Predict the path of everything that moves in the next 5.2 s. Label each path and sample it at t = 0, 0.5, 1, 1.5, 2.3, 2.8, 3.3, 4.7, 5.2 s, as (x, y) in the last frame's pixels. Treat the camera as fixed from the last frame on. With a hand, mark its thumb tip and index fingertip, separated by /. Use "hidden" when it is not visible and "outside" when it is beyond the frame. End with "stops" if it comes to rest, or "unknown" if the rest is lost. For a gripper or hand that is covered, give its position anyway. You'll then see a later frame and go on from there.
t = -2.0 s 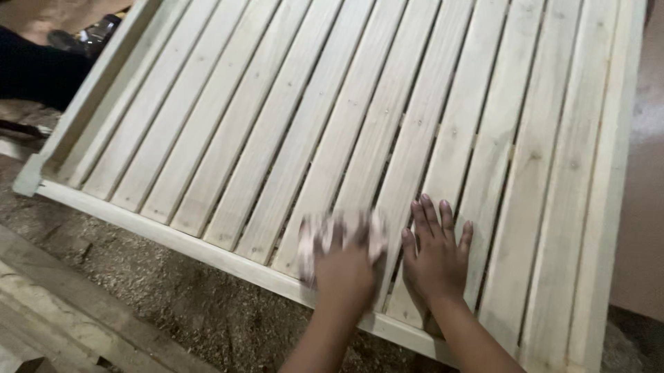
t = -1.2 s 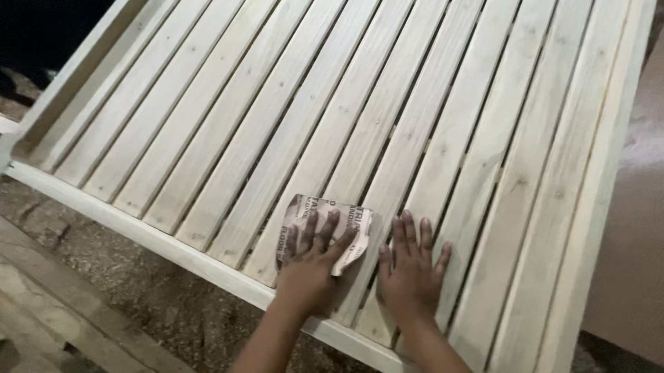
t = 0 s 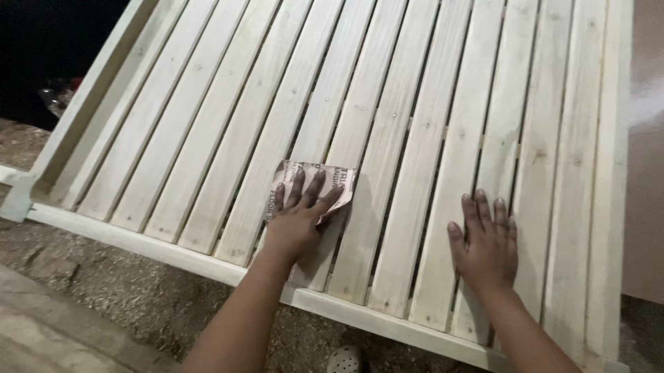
printed sandpaper sheet: (310, 196) (316, 206) (363, 187) (368, 190) (365, 208) (362, 202) (362, 195) (357, 210) (356, 208)
left hand: (329, 219)/(340, 187) (341, 234)/(350, 198) (388, 219)/(394, 182) (394, 214)/(396, 181) (389, 235)/(397, 196) (388, 226)/(394, 191) (388, 218)/(393, 183) (385, 229)/(390, 195) (385, 229)/(397, 189)
right hand: (451, 225)/(467, 195) (453, 229)/(468, 199) (450, 230)/(466, 201) (447, 230)/(463, 201) (445, 228)/(462, 199) (446, 224)/(462, 195) (445, 223)/(462, 194) (438, 224)/(457, 193) (432, 216)/(451, 183)

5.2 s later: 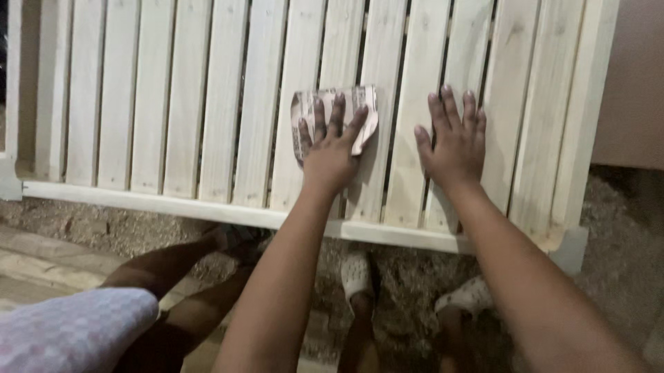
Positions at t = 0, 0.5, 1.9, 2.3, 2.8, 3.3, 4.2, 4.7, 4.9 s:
printed sandpaper sheet: (333, 124) (341, 112) (332, 99) (322, 170) (342, 161) (359, 145) (371, 44) (358, 62) (359, 127)
left hand: (366, 141)/(372, 95) (372, 123)/(373, 80) (373, 111)/(365, 73) (365, 166)/(355, 128) (371, 172)/(378, 124) (405, 153)/(400, 108) (419, 55)/(402, 22) (402, 75)/(390, 38) (401, 128)/(388, 92)
right hand: (411, 118)/(429, 77) (409, 105)/(428, 61) (415, 131)/(432, 93) (414, 142)/(431, 106) (416, 149)/(433, 113) (412, 153)/(429, 119) (409, 157)/(425, 121) (400, 150)/(416, 114) (398, 154)/(413, 113)

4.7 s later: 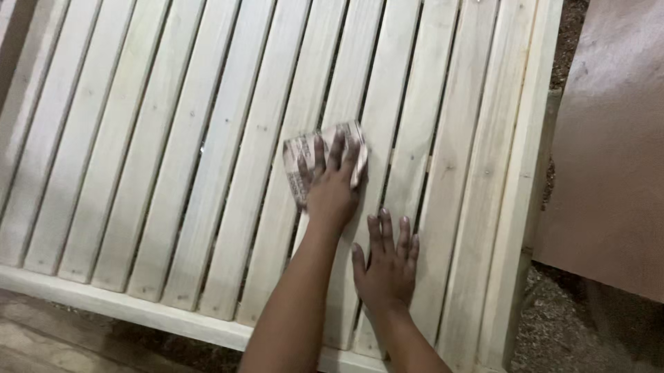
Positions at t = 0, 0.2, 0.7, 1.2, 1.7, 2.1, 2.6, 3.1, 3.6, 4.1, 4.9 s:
printed sandpaper sheet: (325, 164) (321, 220) (311, 197) (321, 167) (307, 212) (334, 250) (316, 276) (317, 278) (336, 243) (332, 217) (337, 209)
left hand: (364, 180)/(355, 147) (359, 226)/(350, 193) (348, 211)/(341, 181) (354, 183)/(351, 154) (345, 224)/(339, 193) (373, 258)/(371, 225) (351, 281)/(358, 247) (360, 277)/(359, 242) (375, 246)/(371, 212) (358, 221)/(368, 185) (377, 214)/(374, 186)
right hand: (357, 247)/(374, 214) (355, 248)/(372, 212) (352, 240)/(367, 210) (362, 239)/(370, 208) (364, 236)/(372, 205) (402, 233)/(411, 201) (417, 231)/(437, 199) (414, 232)/(435, 199) (412, 234)/(433, 201) (412, 237)/(433, 203) (418, 238)/(439, 204)

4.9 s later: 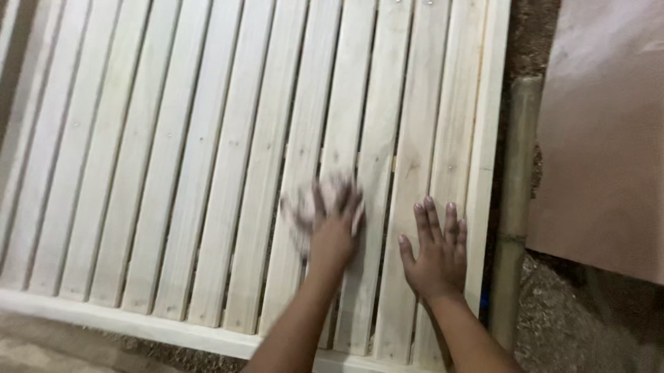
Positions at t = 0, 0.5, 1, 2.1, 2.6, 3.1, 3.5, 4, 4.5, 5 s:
printed sandpaper sheet: (323, 216) (342, 234) (345, 250) (344, 266) (340, 226) (315, 244) (295, 272) (409, 285) (343, 262) (257, 269)
left hand: (362, 217)/(358, 190) (378, 246)/(383, 216) (376, 260)/(386, 225) (387, 264)/(382, 233) (378, 239)/(376, 214) (343, 242)/(340, 224) (328, 274)/(295, 257) (394, 312)/(388, 289) (258, 252)/(241, 245) (201, 270)/(196, 254)
right hand: (403, 238)/(420, 203) (402, 239)/(420, 205) (401, 240)/(419, 207) (407, 229)/(415, 199) (411, 263)/(407, 229) (422, 265)/(417, 233) (421, 262)/(418, 231) (409, 280)/(422, 224) (343, 283)/(311, 269) (256, 307)/(247, 296)

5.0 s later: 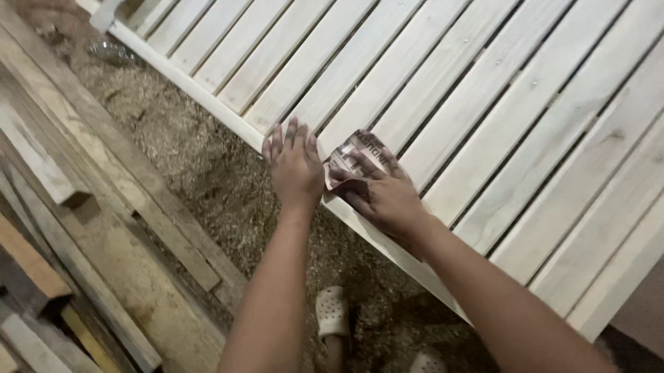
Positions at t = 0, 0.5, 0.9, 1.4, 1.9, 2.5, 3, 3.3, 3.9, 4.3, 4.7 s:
printed sandpaper sheet: (362, 168) (361, 173) (356, 172) (346, 165) (355, 169) (425, 224) (439, 234) (453, 241) (499, 273) (424, 215) (505, 255)
left hand: (313, 139)/(307, 127) (306, 142)/(309, 133) (304, 145)/(307, 135) (294, 147)/(291, 126) (302, 144)/(299, 127) (354, 198)/(344, 175) (350, 190)/(343, 172) (349, 188)/(342, 172) (354, 189)/(343, 172) (353, 185)/(342, 170) (358, 190)/(345, 169)
right hand: (345, 200)/(335, 189) (349, 208)/(337, 187) (343, 204)/(333, 189) (333, 197)/(325, 184) (342, 199)/(332, 187) (408, 253)/(390, 228) (426, 265)/(410, 244) (443, 272)/(423, 247) (490, 310)/(466, 278) (416, 258)/(403, 232) (529, 295)/(512, 265)

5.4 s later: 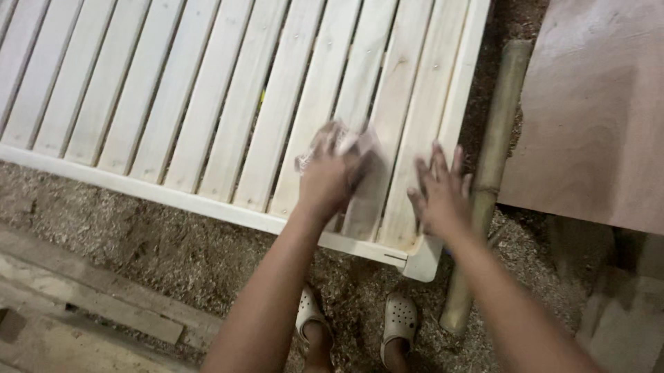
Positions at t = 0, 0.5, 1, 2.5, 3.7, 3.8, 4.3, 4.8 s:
printed sandpaper sheet: (336, 153) (355, 173) (346, 216) (363, 221) (400, 77) (388, 121) (403, 59) (401, 167)
left hand: (366, 168)/(379, 143) (373, 208)/(393, 190) (382, 229)/(394, 195) (400, 237)/(414, 218) (441, 93)/(448, 62) (423, 140)/(433, 112) (448, 61)/(449, 37) (438, 169)/(439, 141)
right hand: (411, 178)/(422, 149) (414, 184)/(425, 152) (419, 192)/(433, 163) (424, 195)/(436, 162) (434, 131)/(452, 105) (437, 120)/(453, 97) (446, 108)/(453, 90) (484, 135)/(438, 130)

